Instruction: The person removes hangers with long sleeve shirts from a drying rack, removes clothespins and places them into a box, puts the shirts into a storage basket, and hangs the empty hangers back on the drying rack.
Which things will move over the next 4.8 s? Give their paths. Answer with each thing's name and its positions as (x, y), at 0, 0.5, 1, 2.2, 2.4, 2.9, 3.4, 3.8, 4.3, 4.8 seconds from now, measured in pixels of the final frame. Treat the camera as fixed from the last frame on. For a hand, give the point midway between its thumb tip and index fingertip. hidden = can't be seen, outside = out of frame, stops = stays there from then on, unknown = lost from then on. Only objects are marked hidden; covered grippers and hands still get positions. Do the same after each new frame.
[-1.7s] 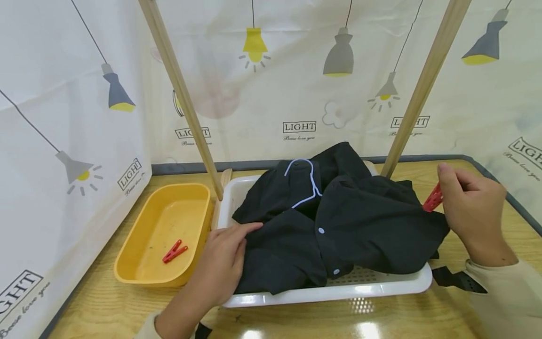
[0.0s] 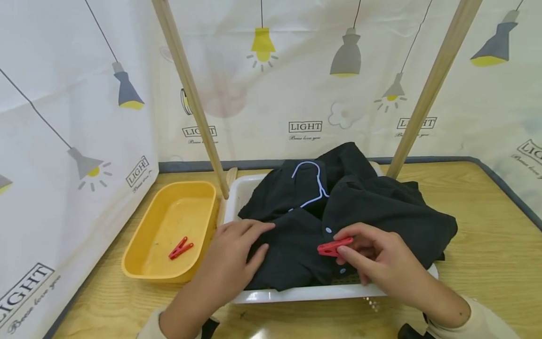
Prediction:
red clothespin: (334, 248) (322, 252) (315, 254) (217, 211) (203, 211) (190, 222) (179, 232) (180, 238) (182, 238) hidden
left hand: (274, 235) (298, 252) (299, 257) (211, 215) (197, 215) (185, 224) (175, 232) (177, 243) (177, 247) (199, 226)
right hand: (336, 243) (324, 246) (317, 249) (360, 211) (370, 206) (383, 199) (384, 199) (382, 204) stops

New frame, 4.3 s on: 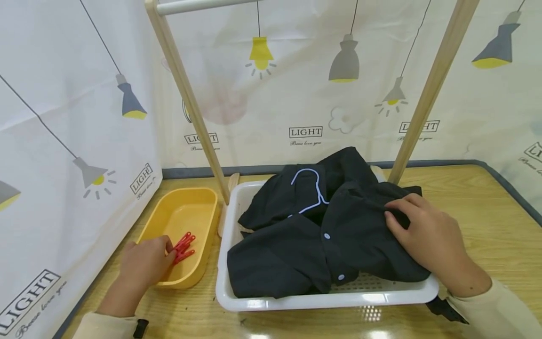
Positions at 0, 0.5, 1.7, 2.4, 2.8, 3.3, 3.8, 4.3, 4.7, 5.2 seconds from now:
left hand: (179, 252) (200, 231) (274, 231) (270, 230) (267, 233) (270, 234) (278, 226) (280, 234) (274, 237) (272, 237)

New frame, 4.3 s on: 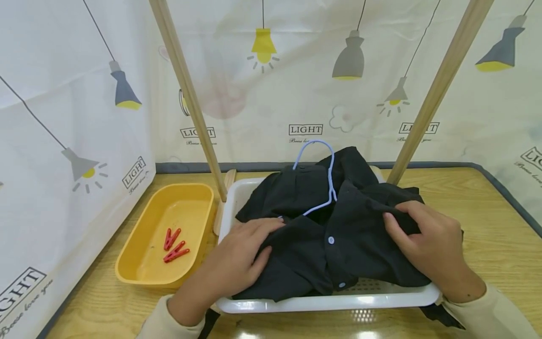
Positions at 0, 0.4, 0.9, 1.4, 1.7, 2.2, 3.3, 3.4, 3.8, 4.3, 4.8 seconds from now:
light blue wire hanger: (331, 199) (331, 200) (331, 200) (329, 201) (329, 200) (329, 200) (334, 197) (334, 197) (345, 186) (346, 182) (342, 184)
left hand: (280, 234) (274, 237) (271, 237) (271, 250) (268, 256) (264, 232) (243, 249) (241, 250) (233, 242) (238, 225) (249, 227)

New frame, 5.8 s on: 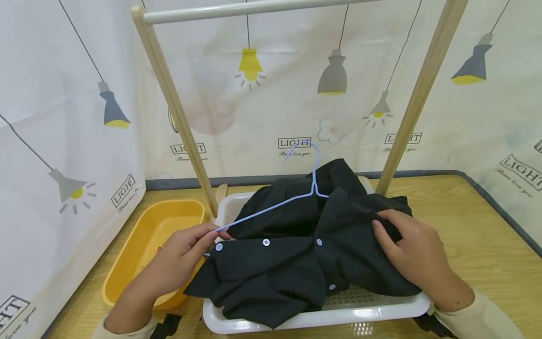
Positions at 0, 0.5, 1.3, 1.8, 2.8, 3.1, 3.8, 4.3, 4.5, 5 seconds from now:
light blue wire hanger: (313, 195) (292, 199) (249, 210) (226, 198) (269, 206) (288, 216) (369, 167) (418, 97) (420, 89) (413, 95)
left hand: (226, 234) (206, 235) (162, 228) (134, 217) (161, 220) (181, 220) (232, 219) (257, 242) (261, 248) (261, 248)
right hand: (370, 218) (364, 224) (362, 228) (362, 228) (381, 211) (402, 211) (452, 195) (503, 139) (506, 129) (493, 122)

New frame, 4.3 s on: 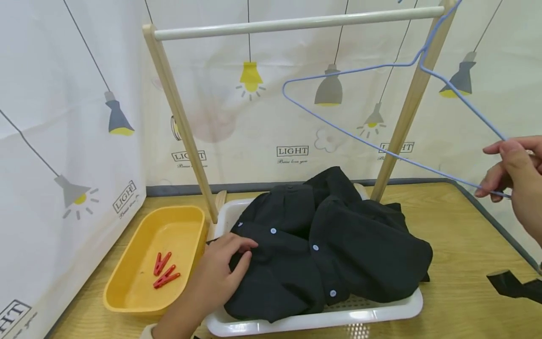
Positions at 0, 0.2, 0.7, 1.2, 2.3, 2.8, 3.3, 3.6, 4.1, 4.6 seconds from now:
light blue wire hanger: (408, 108) (410, 101) (404, 106) (392, 118) (394, 112) stops
right hand: (485, 148) (487, 139) (476, 133) (458, 148) (409, 206) (381, 212) (374, 215) (371, 218) (378, 218) (381, 207)

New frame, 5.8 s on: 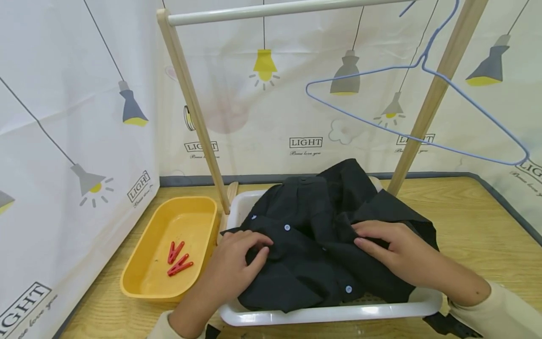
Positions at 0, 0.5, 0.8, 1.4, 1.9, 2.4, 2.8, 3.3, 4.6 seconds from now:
right hand: (347, 235) (343, 257) (341, 267) (342, 278) (365, 243) (398, 200) (388, 205) (383, 209) (396, 197)

